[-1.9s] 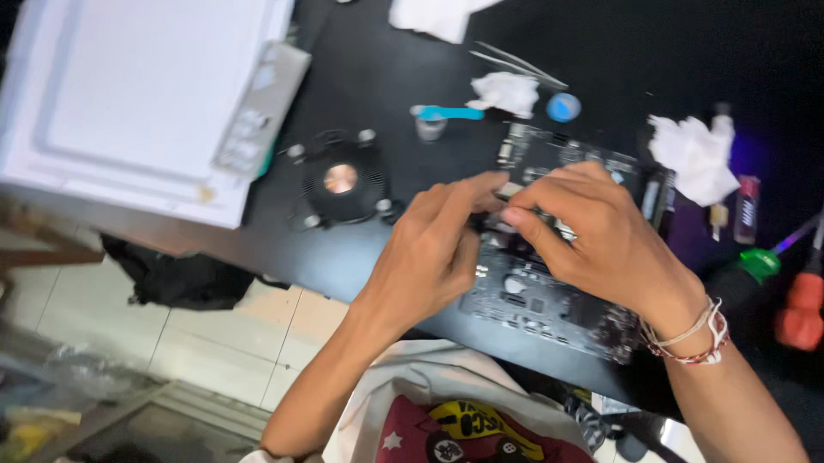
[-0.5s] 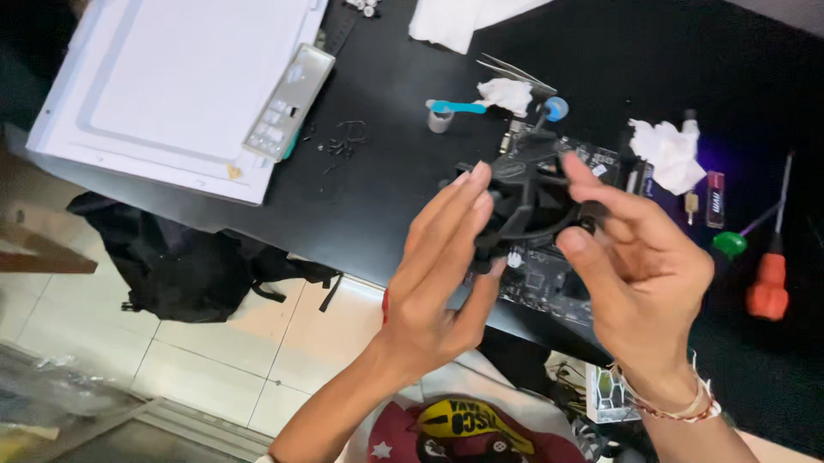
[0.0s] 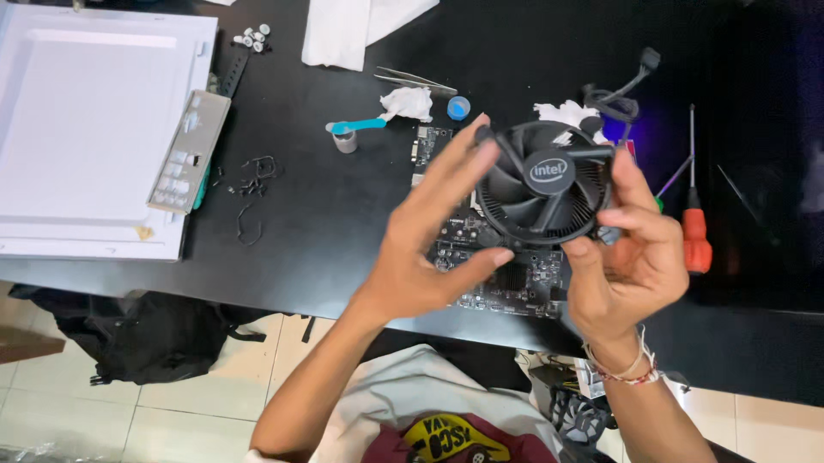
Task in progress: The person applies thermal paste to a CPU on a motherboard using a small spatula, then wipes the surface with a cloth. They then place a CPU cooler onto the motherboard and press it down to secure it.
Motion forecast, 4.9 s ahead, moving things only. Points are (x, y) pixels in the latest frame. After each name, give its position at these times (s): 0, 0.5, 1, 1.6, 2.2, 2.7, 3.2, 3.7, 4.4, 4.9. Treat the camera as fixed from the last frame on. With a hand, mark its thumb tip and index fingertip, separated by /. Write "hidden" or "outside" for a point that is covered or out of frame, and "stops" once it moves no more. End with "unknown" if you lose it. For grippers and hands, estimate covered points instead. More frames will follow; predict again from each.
black Intel CPU cooler fan: (543, 183) (514, 148) (513, 144) (510, 153) (536, 159) (526, 170) (529, 168) (561, 156) (563, 153) (553, 164)
black motherboard: (489, 221) (489, 221) (489, 221) (489, 221) (489, 221) (489, 221) (495, 220) (508, 209) (504, 198) (503, 217)
left hand: (509, 246)/(490, 148) (480, 194)/(490, 84) (467, 175)/(496, 93) (479, 191)/(488, 98) (481, 190)/(471, 111) (445, 205)/(412, 171) (438, 187)/(419, 176) (439, 153)/(447, 143) (449, 130)/(534, 154) (447, 158)/(532, 177)
right hand: (576, 235)/(606, 218) (541, 197)/(573, 143) (507, 182)/(539, 129) (499, 192)/(530, 122) (513, 202)/(545, 120) (507, 210)/(534, 128) (513, 207)/(540, 126) (542, 199)/(574, 117) (541, 201)/(579, 109) (530, 209)/(570, 119)

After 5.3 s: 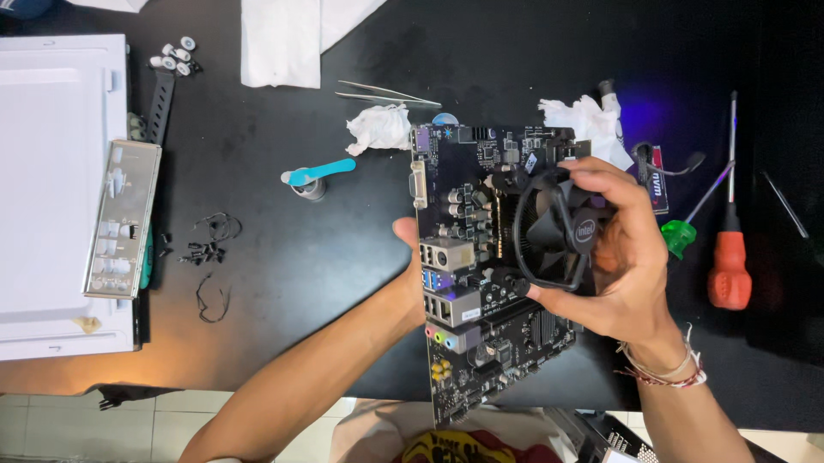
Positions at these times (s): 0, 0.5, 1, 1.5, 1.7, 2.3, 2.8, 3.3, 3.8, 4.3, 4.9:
black Intel CPU cooler fan: (556, 230) (551, 230) (569, 220) (556, 223) (553, 218) (538, 224) (530, 225) (532, 232) (525, 228) (513, 230) (512, 230)
black motherboard: (502, 264) (500, 262) (514, 256) (508, 249) (504, 246) (490, 258) (492, 255) (494, 255) (495, 257) (492, 258) (489, 264)
left hand: (419, 215)/(525, 221) (418, 221)/(525, 221) (437, 221)/(493, 198) (458, 197)/(428, 105) (468, 190)/(443, 107) (433, 182)/(429, 125) (460, 200)/(428, 133) (446, 223)/(426, 130) (445, 222)/(422, 131) (444, 214)/(418, 136) (445, 214)/(419, 139)
right hand: (529, 286)/(580, 181) (526, 287)/(575, 182) (542, 276)/(589, 174) (525, 270)/(578, 174) (524, 266)/(576, 170) (510, 276)/(552, 179) (508, 278)/(537, 181) (503, 292)/(538, 198) (547, 279)/(614, 222) (489, 271)/(489, 253) (483, 269)/(478, 259)

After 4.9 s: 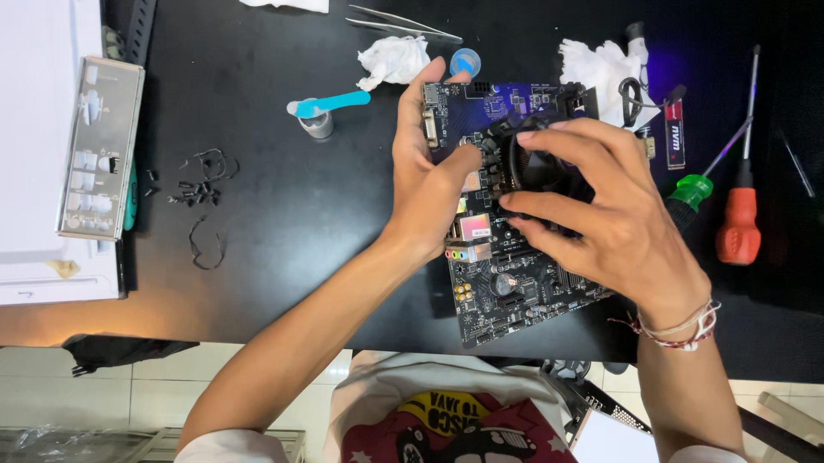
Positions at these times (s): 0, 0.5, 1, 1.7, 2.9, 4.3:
right hand: (512, 211)/(509, 199) (524, 211)/(515, 206) (522, 202)/(513, 200) (512, 200)/(507, 199) (531, 198)/(510, 203) (530, 194)/(510, 206)

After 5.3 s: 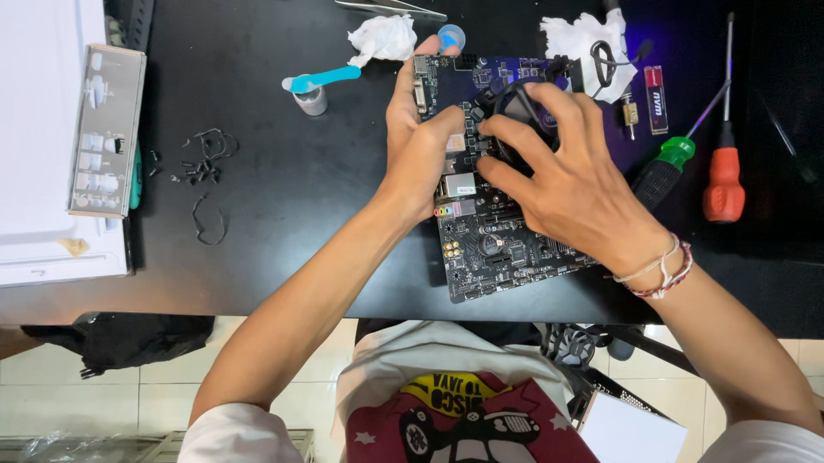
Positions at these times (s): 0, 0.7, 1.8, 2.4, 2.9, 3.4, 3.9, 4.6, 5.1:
right hand: (527, 151)/(494, 162) (526, 152)/(491, 158) (521, 153)/(500, 169) (521, 155)/(495, 168) (511, 173)/(498, 158) (520, 159)/(512, 170) (523, 151)/(507, 165) (515, 166)/(493, 165) (518, 150)/(495, 169)

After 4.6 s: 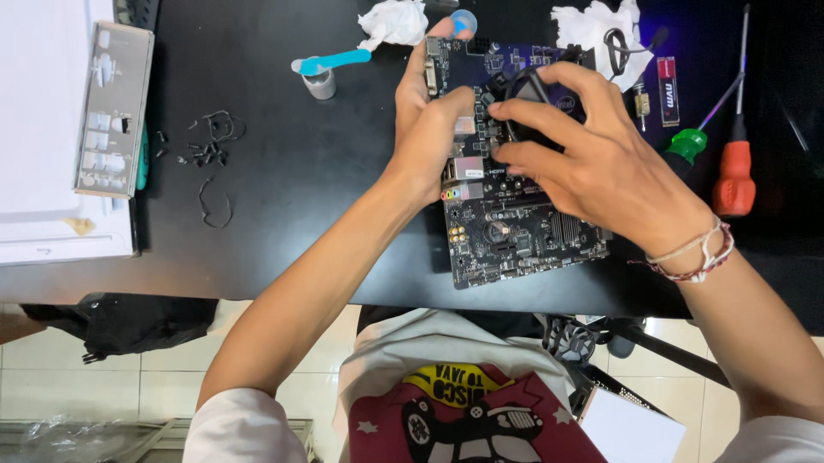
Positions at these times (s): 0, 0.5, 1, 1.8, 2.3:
black Intel CPU cooler fan: (541, 114) (538, 114) (536, 110) (542, 111) (561, 112)
left hand: (468, 103)/(463, 29) (472, 100)/(453, 20) (471, 97)/(453, 21) (471, 100)/(460, 20) (487, 104)/(462, 24)
right hand: (525, 153)/(504, 151) (529, 137)/(506, 155) (531, 138)/(504, 150) (523, 142)/(503, 153) (526, 84)/(536, 60)

